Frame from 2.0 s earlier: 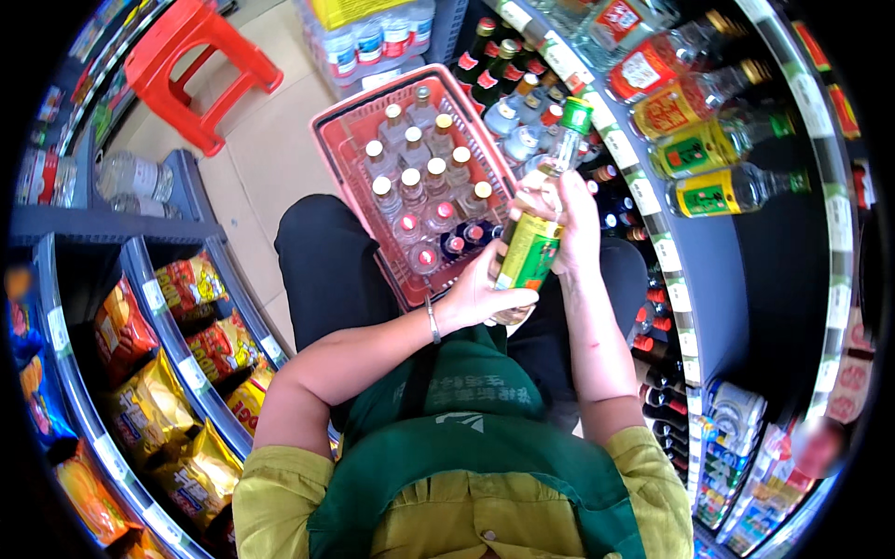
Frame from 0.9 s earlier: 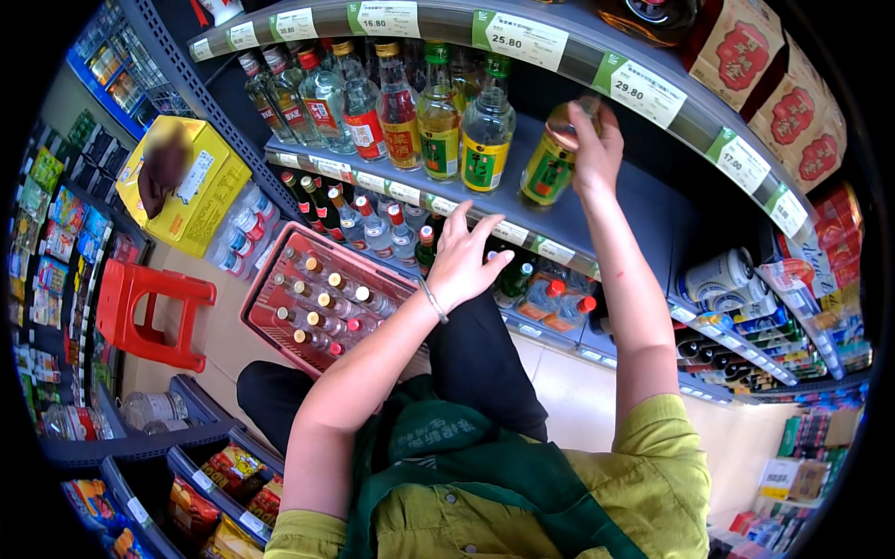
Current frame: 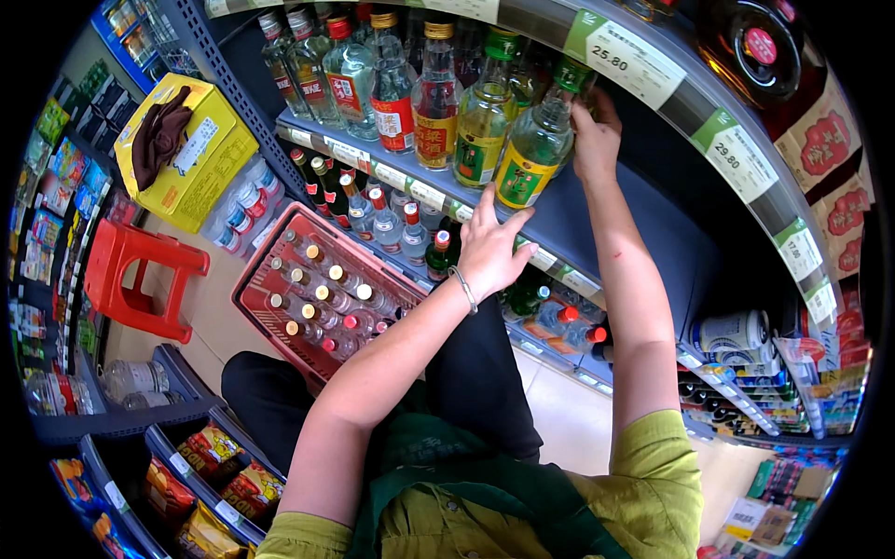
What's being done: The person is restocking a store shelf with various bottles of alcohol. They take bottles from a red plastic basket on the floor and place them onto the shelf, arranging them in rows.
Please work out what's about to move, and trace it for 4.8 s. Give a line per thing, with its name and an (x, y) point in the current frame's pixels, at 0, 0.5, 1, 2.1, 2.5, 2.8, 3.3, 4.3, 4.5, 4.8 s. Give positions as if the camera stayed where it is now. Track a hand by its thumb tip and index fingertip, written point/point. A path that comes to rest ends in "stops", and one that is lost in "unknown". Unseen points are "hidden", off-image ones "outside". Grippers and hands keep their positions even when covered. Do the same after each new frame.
flat clear liquor bottle with gold cap: (291, 275) (291, 275) (291, 275) (291, 275) (291, 275) (292, 277) (256, 273) (493, 361) (535, 343) (599, 273)
left hand: (531, 248)/(529, 210) (533, 249)/(531, 211) (531, 249)/(530, 215) (357, 348)/(349, 338) (368, 347)/(360, 338) (349, 338)/(340, 325) (283, 305)/(276, 294) (450, 403)/(451, 366) (489, 386)/(488, 354) (546, 317)/(534, 276)
right hand: (567, 96)/(576, 82) (575, 92)/(578, 82) (585, 90)/(579, 81) (310, 264)/(312, 258) (290, 256)/(291, 244) (295, 271)/(294, 255) (262, 251)/(263, 235) (540, 294)/(530, 290) (581, 286)/(571, 267) (628, 225)/(633, 206)

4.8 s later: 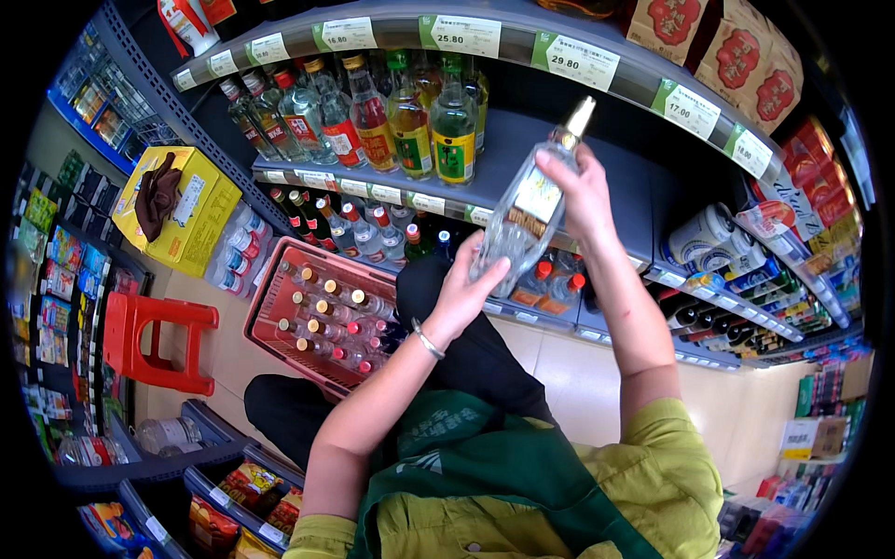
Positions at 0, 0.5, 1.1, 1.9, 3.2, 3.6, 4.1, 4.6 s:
flat clear liquor bottle with gold cap: (531, 207) (513, 133) (516, 128) (517, 99) (527, 81) hidden hidden hidden
left hand: (502, 261)/(487, 233) (524, 242)/(507, 199) (530, 215)/(510, 184) (528, 216)/(511, 185) (528, 219)/(518, 190) (497, 233)/(492, 201) (251, 322)/(251, 316) (219, 354)/(227, 341)
right hand: (537, 158)/(545, 145) (505, 111)/(522, 81) (499, 165)/(537, 114) (507, 136)/(531, 96) (514, 113)/(545, 82) (519, 169)/(528, 155) (296, 322)/(288, 307) (289, 324)/(286, 313)

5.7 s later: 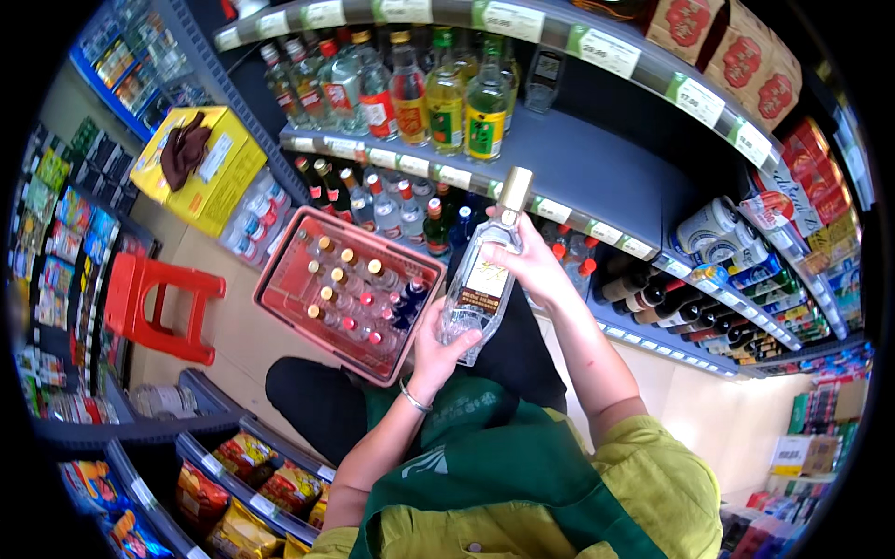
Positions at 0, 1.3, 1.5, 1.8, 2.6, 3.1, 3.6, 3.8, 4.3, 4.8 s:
flat clear liquor bottle with gold cap: (482, 279) (544, 103) (542, 100) (541, 92) (542, 87) (531, 86) stops
flat clear liquor bottle with gold cap: (322, 274) (322, 274) (322, 274) (322, 274) (322, 274) (322, 274) (322, 274) (322, 274) (315, 282) (303, 263)
left hand: (480, 330)/(459, 298) (565, 181)/(542, 153) (565, 176)/(539, 148) (564, 164)/(535, 139) (567, 157)/(538, 132) (568, 194)/(553, 161) (376, 308)/(364, 307) (361, 309)/(351, 306) (264, 297)/(255, 287) (312, 308)/(315, 291)
right hand: (485, 244)/(488, 214) (542, 85)/(555, 61) (542, 65)/(554, 53) (540, 58)/(556, 53) (546, 54)/(557, 43) (579, 94)/(593, 83) (343, 241)/(342, 233) (320, 265)/(316, 251) (315, 264)/(311, 259) (300, 185)/(306, 179)

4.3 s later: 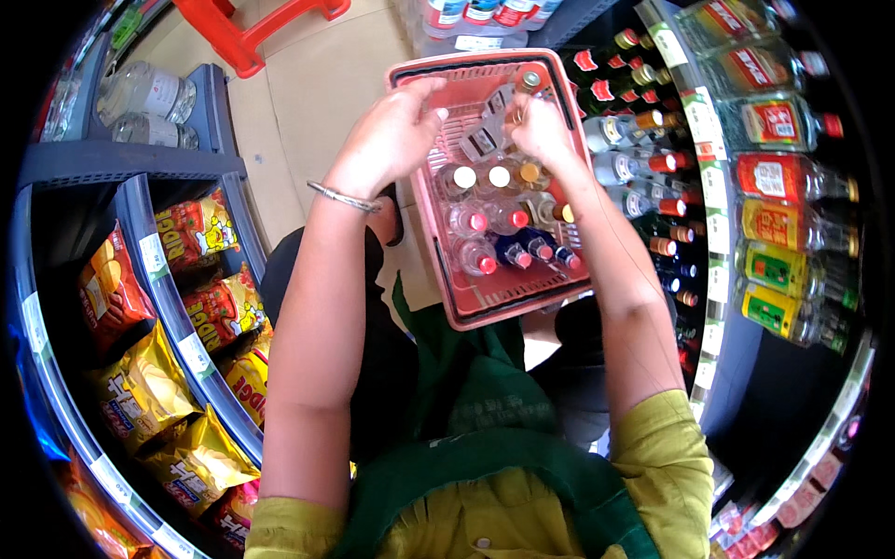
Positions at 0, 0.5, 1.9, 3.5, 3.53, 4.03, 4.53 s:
flat clear liquor bottle with gold cap: (488, 140) (623, 229) (639, 371) (777, 328) (777, 328) (773, 324) (779, 342)
left hand: (445, 116)/(438, 83) (544, 265)/(556, 234) (607, 401)/(605, 354) (717, 362)/(735, 326) (717, 362)/(735, 326) (717, 365)/(734, 329) (688, 342)/(705, 327)
right hand: (511, 125)/(511, 113) (755, 209)/(748, 193) (718, 357)/(708, 345) (821, 335)/(816, 324) (822, 335)/(817, 324) (822, 332)/(819, 324) (786, 371)/(793, 371)

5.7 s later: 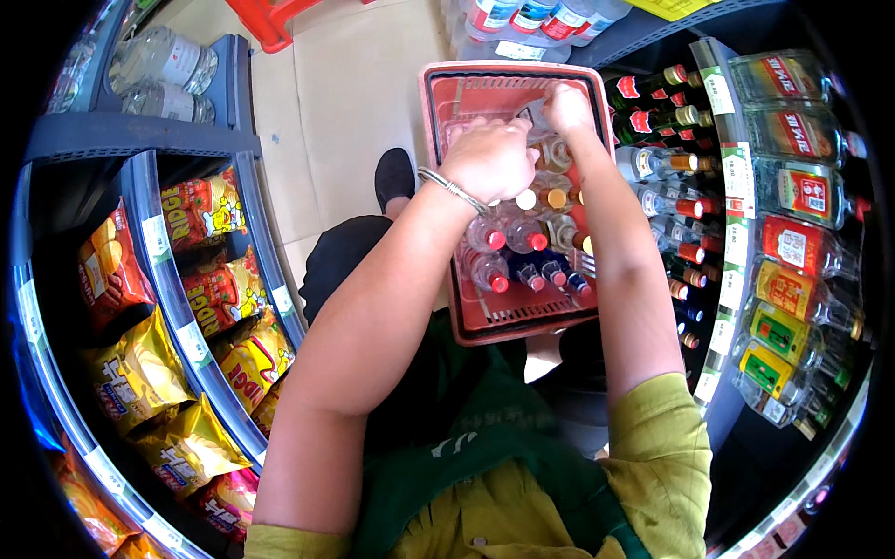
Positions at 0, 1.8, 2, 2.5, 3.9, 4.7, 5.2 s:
flat clear liquor bottle with gold cap: (538, 117) (613, 394) (612, 393) (614, 407) (754, 442) (756, 423) (765, 411)
left hand: (531, 153)/(520, 133) (563, 410)/(568, 369) (563, 411)/(568, 370) (564, 422)/(570, 381) (710, 390)/(724, 372) (715, 404)/(746, 377) (740, 411)/(775, 392)
right hand: (547, 107)/(550, 94) (687, 374)/(668, 362) (691, 375)/(667, 363) (684, 393)/(670, 375) (787, 444)/(786, 437) (794, 417)/(789, 409) (778, 429)/(784, 410)

